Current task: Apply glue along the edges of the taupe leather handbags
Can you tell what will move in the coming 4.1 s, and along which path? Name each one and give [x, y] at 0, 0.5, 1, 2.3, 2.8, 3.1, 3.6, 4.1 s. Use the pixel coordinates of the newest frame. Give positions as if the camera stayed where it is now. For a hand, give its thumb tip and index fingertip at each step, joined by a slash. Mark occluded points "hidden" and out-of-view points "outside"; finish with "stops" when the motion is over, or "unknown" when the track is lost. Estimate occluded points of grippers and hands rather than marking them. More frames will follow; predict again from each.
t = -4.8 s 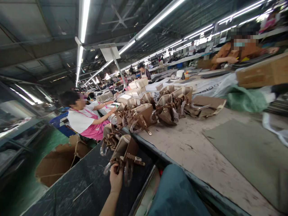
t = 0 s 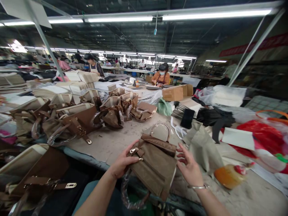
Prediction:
taupe leather handbag: [154, 165] [160, 166] [161, 164] [156, 163] [164, 160] [163, 160] [158, 156] [156, 158]
left hand: [139, 158]/[139, 141] [149, 167]/[150, 159] [146, 149]/[145, 150] [151, 151]/[153, 156] [158, 175]/[155, 157] [148, 161]/[158, 156] [157, 168]/[158, 171] [155, 175]/[159, 175]
right hand: [177, 159]/[178, 144] [178, 164]/[175, 160] unknown

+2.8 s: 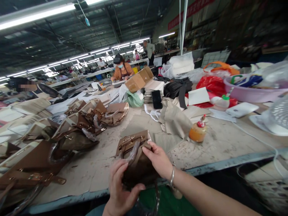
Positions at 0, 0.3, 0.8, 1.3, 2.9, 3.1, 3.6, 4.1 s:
taupe leather handbag: [136, 157] [136, 157] [132, 156] [129, 159] [142, 153] [144, 152] [136, 147] [139, 146]
left hand: [136, 175]/[124, 162] [125, 166]/[131, 157] [133, 169]/[135, 171] [134, 176]/[136, 175] [149, 171]/[141, 156] [144, 162]/[142, 150] unknown
right hand: [143, 149]/[142, 149] [137, 186]/[134, 180] [143, 179]/[140, 150] unknown

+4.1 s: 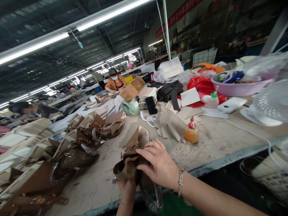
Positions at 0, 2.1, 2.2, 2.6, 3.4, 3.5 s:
taupe leather handbag: [134, 156] hidden hidden [116, 169] [133, 169] [133, 169]
amber glue bottle with red nozzle: [192, 133] [192, 133] [193, 132] [192, 129] [176, 151] [175, 151]

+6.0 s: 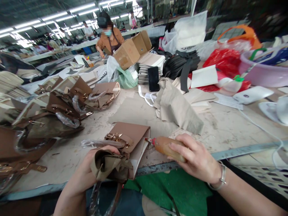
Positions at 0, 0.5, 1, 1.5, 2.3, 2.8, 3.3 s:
amber glue bottle with red nozzle: [169, 148] [179, 141] [177, 153] [168, 156] [175, 163] [172, 177] [171, 172]
left hand: [115, 162]/[117, 157] [119, 150]/[123, 154] [118, 154]/[121, 155] [122, 160]/[126, 159] [117, 166]/[120, 164] [107, 168]/[114, 160] [101, 164]/[109, 161]
right hand: [174, 155]/[169, 148] [182, 145]/[184, 136] [186, 153]/[185, 144] [171, 155]/[171, 149] [178, 161]/[178, 150] [176, 177]/[174, 162] [173, 164]/[172, 157]

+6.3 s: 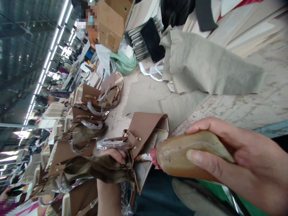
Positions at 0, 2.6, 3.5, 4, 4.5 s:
taupe leather handbag: [135, 148] hidden hidden [143, 143] [142, 144]
amber glue bottle with red nozzle: [191, 156] [209, 169] hidden hidden [234, 179]
right hand: [188, 154]/[188, 140] [204, 185]/[212, 165] unknown

